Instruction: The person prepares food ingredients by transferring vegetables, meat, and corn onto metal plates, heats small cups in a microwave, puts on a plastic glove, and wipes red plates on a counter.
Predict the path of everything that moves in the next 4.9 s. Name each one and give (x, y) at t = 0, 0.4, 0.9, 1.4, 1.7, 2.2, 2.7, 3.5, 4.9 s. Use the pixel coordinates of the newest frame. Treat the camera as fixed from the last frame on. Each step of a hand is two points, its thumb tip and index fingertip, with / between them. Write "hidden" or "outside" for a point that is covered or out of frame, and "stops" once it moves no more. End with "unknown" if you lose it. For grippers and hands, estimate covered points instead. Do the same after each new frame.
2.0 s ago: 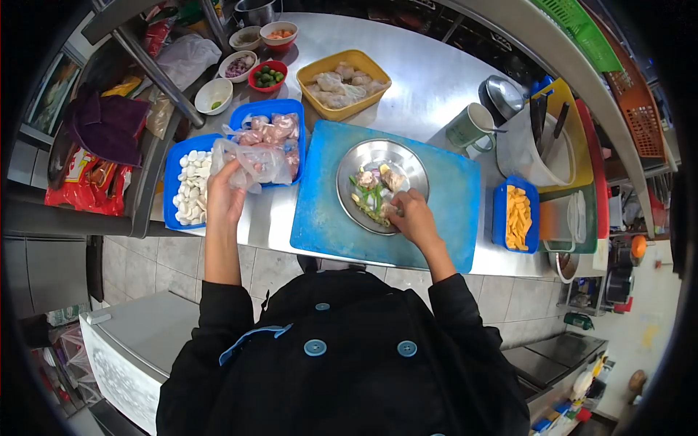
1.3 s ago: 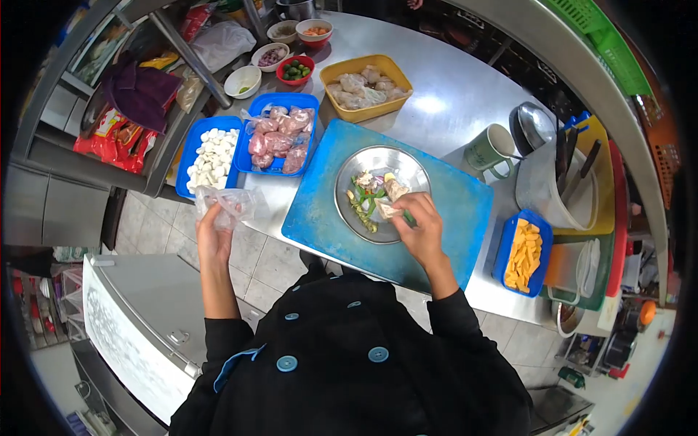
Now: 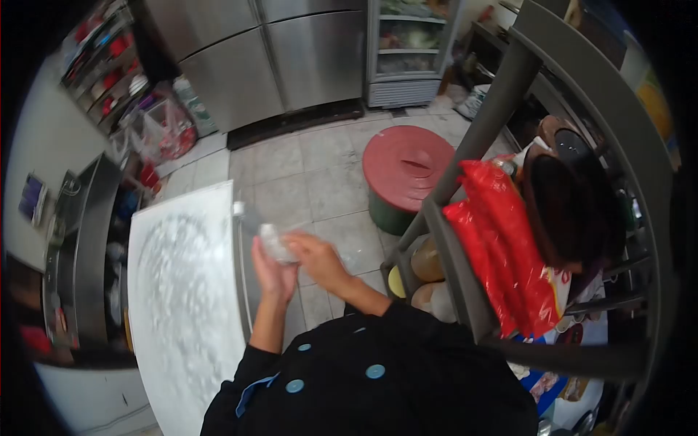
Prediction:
clear plastic bag: (276, 244) (318, 114) hidden hidden hidden hidden hidden hidden hidden
glass chiller door: (412, 38) (412, 38) (412, 38) (412, 38) outside outside outside (472, 25) (472, 25)
clear tub of corn kernels: hidden hidden hidden hidden outside outside outside outside (368, 39)
clear rectangular plastic lid: hidden hidden hidden hidden hidden outside outside outside (365, 9)
left hand: (259, 239)/(281, 228) (304, 111)/(316, 109) (376, 54)/(384, 49) outside outside outside outside outside (388, 33)/(375, 47)
right hand: (291, 254)/(287, 238) (316, 119)/(321, 105) (465, 129)/(482, 121) (392, 102)/(393, 104) (399, 56)/(402, 60) outside outside outside (340, 16)/(355, 12)

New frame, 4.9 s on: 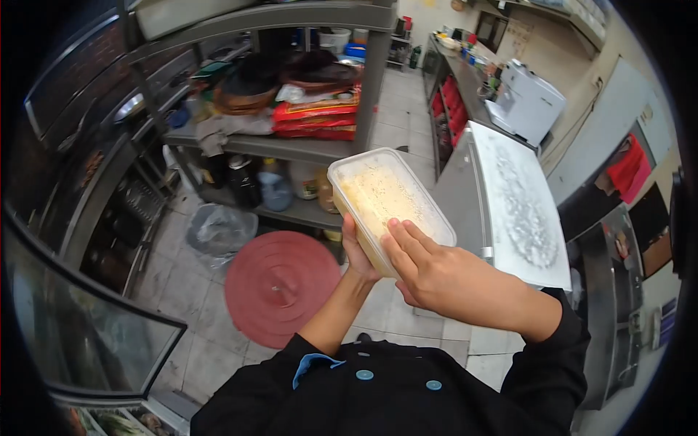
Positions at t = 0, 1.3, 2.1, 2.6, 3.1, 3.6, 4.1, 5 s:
clear tub of corn kernels: (384, 216) (415, 74) (362, 60) (379, 79) (430, 105) (454, 173) (433, 318) hidden
clear rectangular plastic lid: (393, 204) (435, 60) (372, 44) (362, 43) (433, 98) (459, 163) (438, 312) hidden
left hand: (339, 218)/(386, 191) (403, 68)/(412, 66) (353, 57)/(357, 56) (378, 78)/(372, 75) (443, 114)/(428, 115) (475, 181)/(453, 186) (465, 323)/(427, 330) unknown
right hand: (419, 275)/(402, 235) (443, 63)/(441, 60) (378, 47)/(376, 47) (369, 48)/(365, 46) (435, 90)/(441, 91) (455, 144)/(465, 148) (441, 263)/(457, 284) unknown

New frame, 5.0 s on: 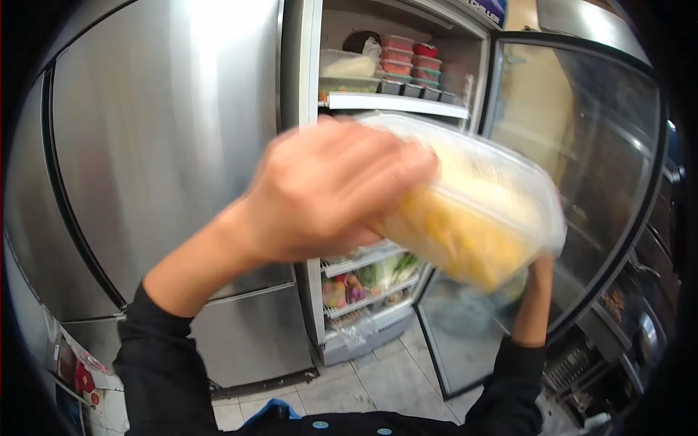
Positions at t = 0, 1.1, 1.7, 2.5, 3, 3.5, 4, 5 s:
glass chiller door: (573, 174) (573, 174) (509, 175) hidden hidden hidden hidden hidden
clear tub of corn kernels: (464, 213) (361, 65) (349, 66) hidden hidden hidden hidden hidden
clear rectangular plastic lid: (474, 174) (367, 51) (351, 52) hidden hidden hidden hidden hidden
plastic bag of pale food: (351, 65) (396, 51) (356, 42) hidden hidden hidden hidden hidden
left hand: (398, 198)/(415, 158) (360, 78)/(362, 49) (346, 225)/(342, 212) (242, 417)/(235, 406) outside outside unknown
right hand: (526, 200)/(531, 168) (412, 38)/(415, 39) (432, 265)/(422, 264) (264, 411)/(263, 409) (214, 427)/(213, 425) outside unknown

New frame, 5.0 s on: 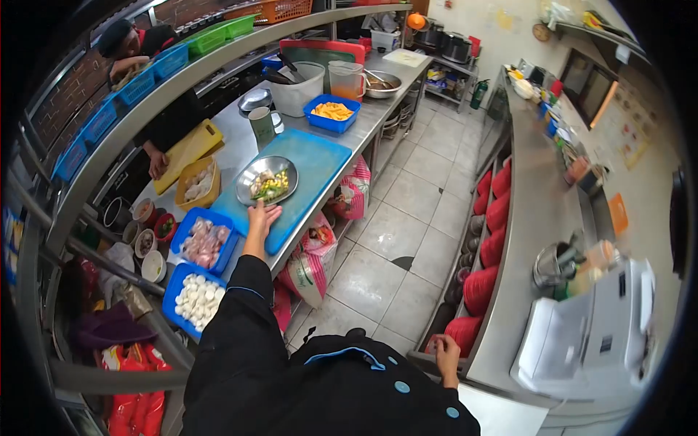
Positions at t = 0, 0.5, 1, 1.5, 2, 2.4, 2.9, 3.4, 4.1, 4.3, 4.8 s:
round metal plate with chopped ingredients: (267, 181) (318, 149) (423, 97) (360, 69) (360, 69) hidden hidden hidden hidden hidden hidden
steel undercounter fridge door: hidden (494, 105) (494, 105) (494, 105) (497, 101) (497, 104) (489, 91) (488, 91) (487, 93) (488, 92) (497, 89)
small white cup of food: hidden hidden hidden hidden hidden hidden hidden hidden (501, 112) (492, 93) (485, 56)
small white cup of food: hidden hidden hidden hidden hidden hidden hidden hidden (503, 112) (494, 94) (488, 51)
small round white lid: hidden hidden hidden hidden hidden hidden hidden hidden (503, 112) (495, 95) (488, 51)
left hand: (268, 199)/(261, 202) (314, 144)/(311, 140) (419, 94)/(415, 94) (424, 81)/(423, 82) (446, 82)/(441, 82) (470, 76)/(470, 76) (484, 78)/(482, 77) (483, 77)/(484, 76) (483, 76)/(483, 75) (484, 76)/(483, 76) (484, 54)/(488, 57)
right hand: (440, 341)/(438, 337) (462, 278)/(460, 280) (476, 169)/(474, 170) (478, 168)/(476, 169) (495, 100)/(499, 103) (491, 100)/(497, 102) (495, 118)/(498, 119) (499, 117)/(504, 121) (498, 110)/(504, 112) (489, 93)/(496, 94) (485, 51)/(489, 50)

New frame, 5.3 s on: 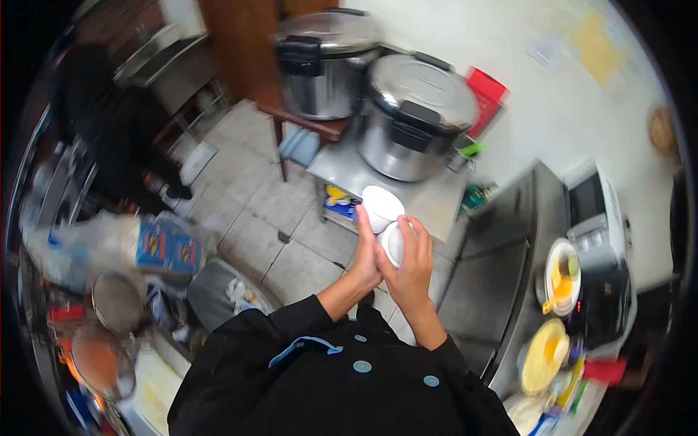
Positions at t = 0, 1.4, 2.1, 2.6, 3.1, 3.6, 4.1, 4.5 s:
small white cup of food: (381, 209) (196, 225) (287, 198) (189, 199) (154, 184) (140, 194) (167, 198) (172, 203)
small white cup of food: (394, 244) (203, 242) (288, 229) (198, 217) (163, 187) (146, 191) (170, 192) (175, 196)
small round white lid: (397, 243) (181, 220) hidden hidden hidden (177, 215) (177, 215) (182, 211)
left hand: (355, 206)/(399, 207) (182, 227)/(198, 216) (269, 197)/(299, 191) (179, 204)/(193, 192) (149, 193)/(157, 178) (138, 197)/(142, 187) (165, 202)/(169, 193) (171, 209)/(172, 198)
right hand: (379, 248)/(403, 218) (158, 201)/(162, 199) (315, 176)/(312, 179) (216, 177)/(216, 180) (121, 137)/(118, 135) (146, 184)/(150, 188) (187, 215)/(186, 213) (189, 215)/(186, 216)

